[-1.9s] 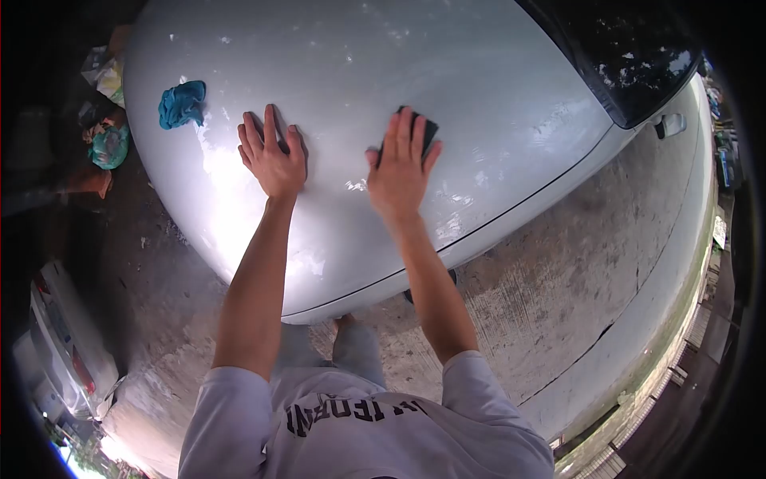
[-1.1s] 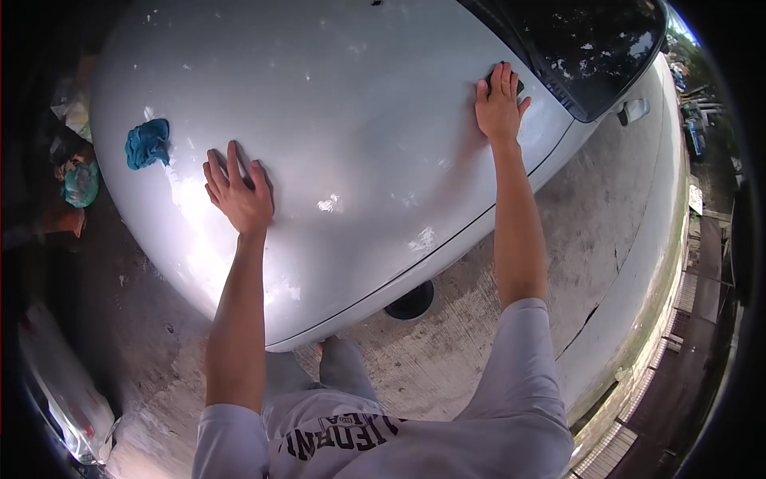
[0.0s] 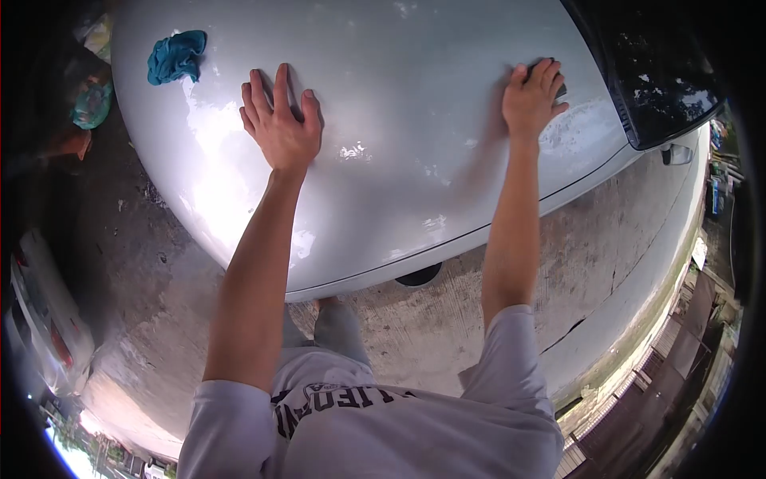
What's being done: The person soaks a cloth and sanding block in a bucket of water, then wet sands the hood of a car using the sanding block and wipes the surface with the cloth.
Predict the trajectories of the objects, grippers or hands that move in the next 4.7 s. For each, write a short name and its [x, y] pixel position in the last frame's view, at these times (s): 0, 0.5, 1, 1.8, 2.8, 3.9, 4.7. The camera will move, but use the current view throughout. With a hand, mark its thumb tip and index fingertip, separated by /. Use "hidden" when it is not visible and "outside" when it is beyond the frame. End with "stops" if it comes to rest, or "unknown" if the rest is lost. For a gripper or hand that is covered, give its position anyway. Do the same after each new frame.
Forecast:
black sanding block: [546, 79] [574, 100] [585, 139] [512, 201] [610, 145] [591, 79] [593, 84]
left hand: [309, 93]/[285, 67] [307, 92]/[285, 66] [308, 91]/[286, 65] [490, 105]/[510, 83] [484, 77]/[491, 46] [482, 73]/[488, 43] [479, 73]/[483, 43]
right hand: [517, 65]/[548, 60] [552, 82]/[577, 81] [567, 122]/[589, 121] [480, 197]/[519, 181] [598, 127]/[619, 135] [571, 83]/[583, 59] [578, 91]/[584, 65]

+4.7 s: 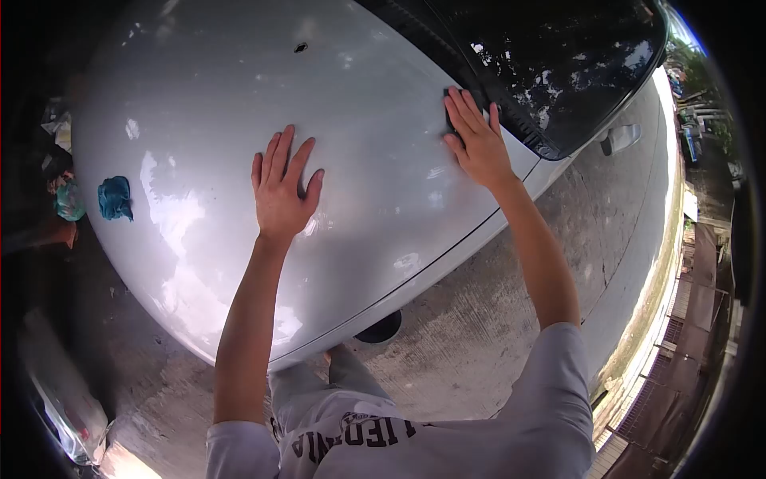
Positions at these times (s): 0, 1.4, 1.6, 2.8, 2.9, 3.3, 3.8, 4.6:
black sanding block: [463, 116] [425, 230] [472, 139] [362, 194] [350, 201] [284, 184] [265, 185] [314, 340]
left hand: [316, 171]/[310, 141] [318, 171]/[311, 143] [315, 170]/[310, 142] [295, 166]/[285, 142] [231, 170]/[211, 152] [140, 232]/[126, 238] [139, 233]/[125, 239] [126, 170]/[110, 165]
right hand: [446, 133]/[447, 100] [383, 242]/[415, 211] [418, 156]/[448, 130] [325, 211]/[349, 174] [330, 231]/[329, 191] [252, 206]/[269, 167] [239, 206]/[253, 169] [310, 364]/[316, 336]

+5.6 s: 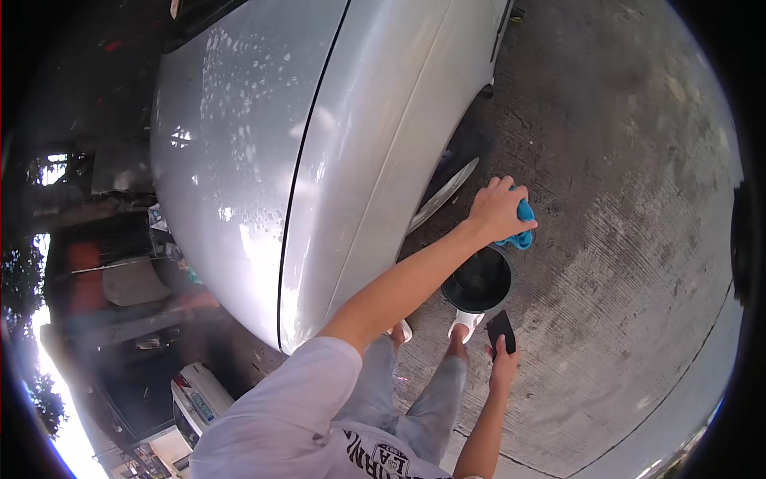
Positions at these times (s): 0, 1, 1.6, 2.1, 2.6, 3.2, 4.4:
black sanding block: [500, 332] [488, 290] [494, 281] [322, 53] [323, 53] [325, 56] [305, 34]
blue cloth: [518, 224] [474, 268] [233, 173] [266, 50] [188, 196] [197, 89] [200, 56]
left hand: [532, 227]/[521, 203] [466, 276]/[473, 259] [241, 207]/[212, 159] [269, 62]/[240, 46] [202, 201]/[174, 192] [197, 87]/[189, 89] [201, 255]/[199, 263]
right hand: [504, 335]/[504, 329] [486, 289]/[486, 284] [488, 279]/[485, 269] [311, 67]/[324, 34] [321, 68]/[322, 36] [325, 67]/[322, 38] [285, 50]/[304, 16]

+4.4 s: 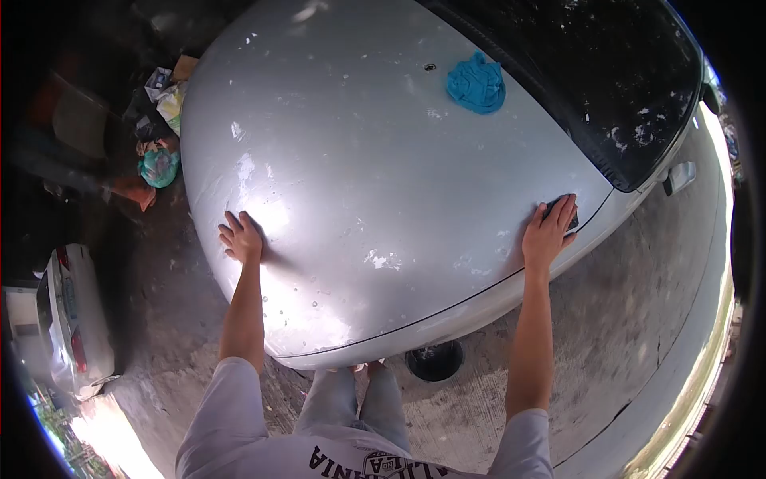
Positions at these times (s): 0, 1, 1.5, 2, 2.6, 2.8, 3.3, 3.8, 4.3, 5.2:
black sanding block: [559, 214] [264, 245] [280, 260] [267, 245] [252, 255] [427, 159] [395, 144] [347, 163] [320, 208] [254, 262]
left hand: [243, 213]/[226, 212] [214, 249]/[208, 257] stops
right hand: [542, 204]/[565, 196] [246, 260]/[253, 233] [257, 277]/[268, 248] [250, 257]/[258, 229] [247, 265]/[254, 237] [401, 163]/[425, 139] [368, 152]/[390, 127] [325, 182]/[336, 154] [296, 225]/[309, 197] [245, 253]/[263, 245]

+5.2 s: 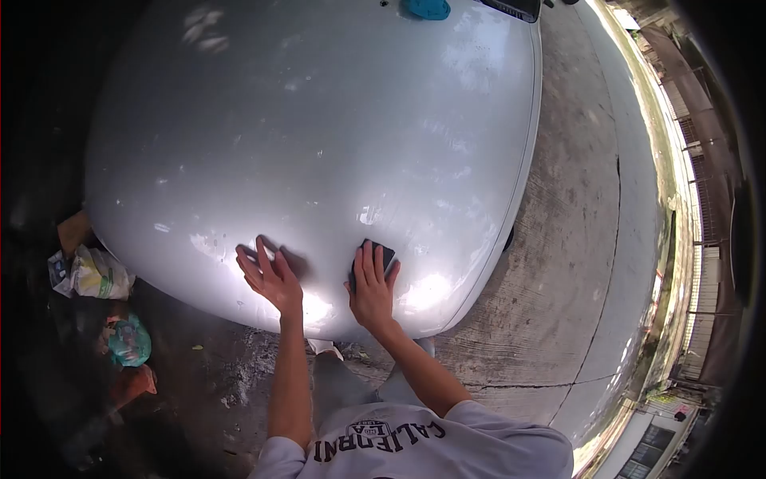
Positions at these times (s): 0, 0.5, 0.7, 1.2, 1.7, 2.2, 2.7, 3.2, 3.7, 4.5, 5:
black sanding block: [373, 263] [350, 263] [366, 111] [378, 80] [357, 177] [341, 244] [302, 298] [300, 311] [333, 305] [430, 96] [409, 76]
left hand: [278, 253]/[260, 239] [231, 183]/[211, 169] [230, 184]/[210, 170] [227, 184]/[210, 169] [227, 179]/[210, 165] [227, 182]/[211, 169] [231, 189]/[212, 173] [352, 203]/[375, 185] [340, 111]/[344, 79] stops
right hand: [352, 270]/[369, 240] [323, 280]/[339, 249] [339, 124]/[360, 96] [353, 94]/[369, 66] [331, 207]/[341, 169] [314, 268]/[326, 232] [272, 302]/[299, 284] [272, 310]/[300, 299] [305, 303]/[337, 292] [405, 97]/[430, 80] [390, 83]/[407, 60]

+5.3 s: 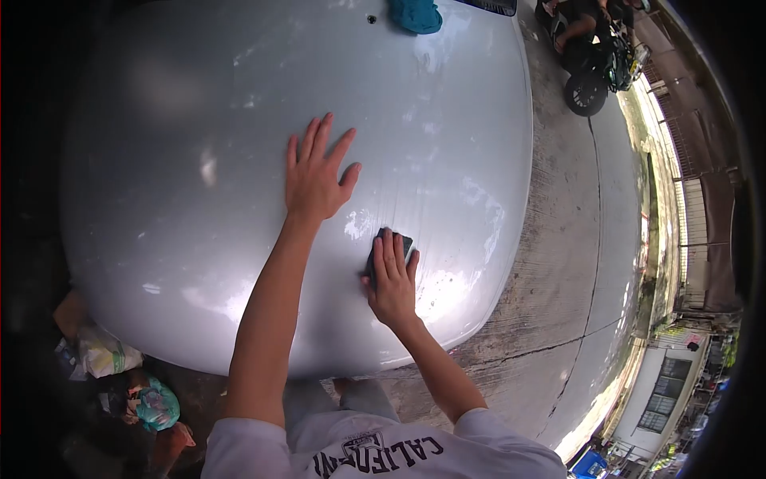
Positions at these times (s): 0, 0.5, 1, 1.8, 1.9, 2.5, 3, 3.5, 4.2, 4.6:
black sanding block: [390, 253] [412, 230] [418, 206] [404, 209] [430, 133] [445, 198] [436, 338] [414, 357] [403, 361] [351, 372]
right hand: [361, 276]/[377, 239] [384, 242]/[411, 211] [389, 221]/[417, 190] [377, 228]/[397, 189] [401, 142]/[425, 117] [417, 198]/[447, 181] [420, 329]/[446, 330] [400, 347]/[426, 351] [389, 355]/[416, 356] [331, 365]/[364, 364]

